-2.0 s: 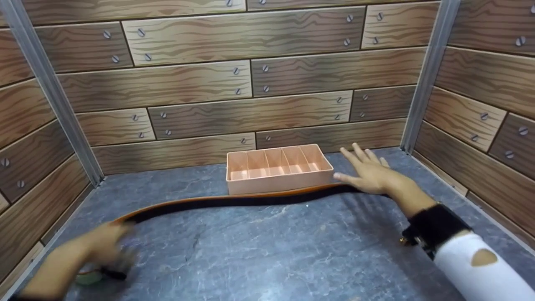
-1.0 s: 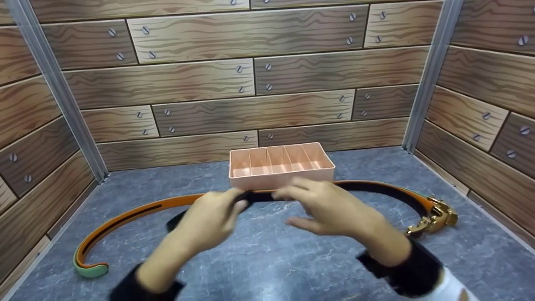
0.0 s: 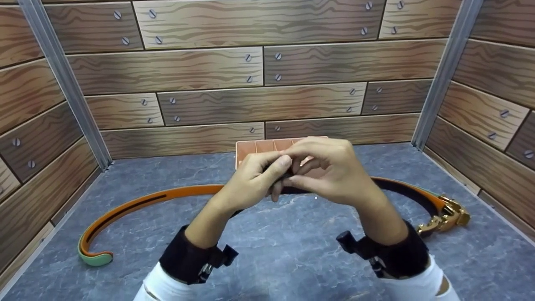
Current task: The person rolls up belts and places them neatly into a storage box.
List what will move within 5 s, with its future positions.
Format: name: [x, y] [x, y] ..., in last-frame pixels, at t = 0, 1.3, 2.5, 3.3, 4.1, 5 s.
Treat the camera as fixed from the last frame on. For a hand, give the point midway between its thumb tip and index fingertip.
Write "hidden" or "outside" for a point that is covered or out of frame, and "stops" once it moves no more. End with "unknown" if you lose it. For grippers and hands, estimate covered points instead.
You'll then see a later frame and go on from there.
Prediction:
black belt with gold buckle: [291, 190] [292, 175] [291, 199] [290, 188] [288, 191] [283, 193]
left hand: [299, 173] [302, 185] [308, 192] [317, 196] [316, 197] [302, 196]
right hand: [291, 173] [300, 183] [290, 203] [295, 204] [286, 206] [284, 206]

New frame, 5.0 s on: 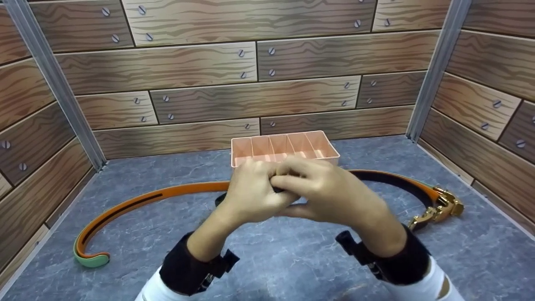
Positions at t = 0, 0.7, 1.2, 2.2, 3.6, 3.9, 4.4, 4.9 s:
black belt with gold buckle: [279, 189] [279, 189] [279, 195] [279, 191] [283, 192] [280, 188] [288, 198] [286, 196]
left hand: [297, 191] [297, 192] [294, 196] [307, 196] [309, 196] [303, 191] [316, 199] [306, 197]
right hand: [279, 201] [281, 202] [286, 198] [284, 200] [289, 201] [284, 203] [290, 209] [287, 205]

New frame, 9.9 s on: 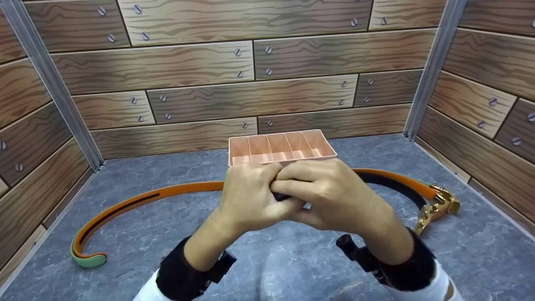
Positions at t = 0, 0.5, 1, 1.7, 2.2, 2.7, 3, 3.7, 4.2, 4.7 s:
black belt with gold buckle: [281, 196] [295, 200] [291, 195] [293, 170] [289, 172] [286, 167] [286, 170] [286, 176] [289, 180] [282, 176]
left hand: [299, 193] [317, 204] [318, 198] [302, 177] [293, 177] [291, 172] [289, 174] [296, 180] [297, 182] [291, 177]
right hand: [280, 203] [293, 207] [292, 210] [303, 169] [297, 178] [298, 171] [292, 173] [299, 179] stops

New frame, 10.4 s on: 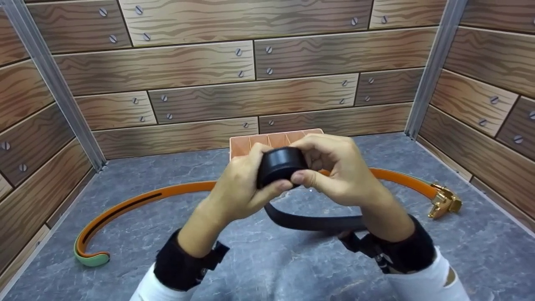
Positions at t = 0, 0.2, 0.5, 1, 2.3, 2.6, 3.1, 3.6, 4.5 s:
black belt with gold buckle: [282, 169] [281, 166] [283, 177] [282, 166] [282, 166] [282, 170] [281, 169] [279, 165] [281, 188]
left hand: [290, 173] [288, 171] [291, 178] [290, 169] [288, 168] [284, 172] [287, 169] [288, 165] [288, 191]
right hand: [295, 170] [296, 167] [295, 175] [297, 166] [298, 172] [296, 179] [297, 175] [296, 173] [292, 193]

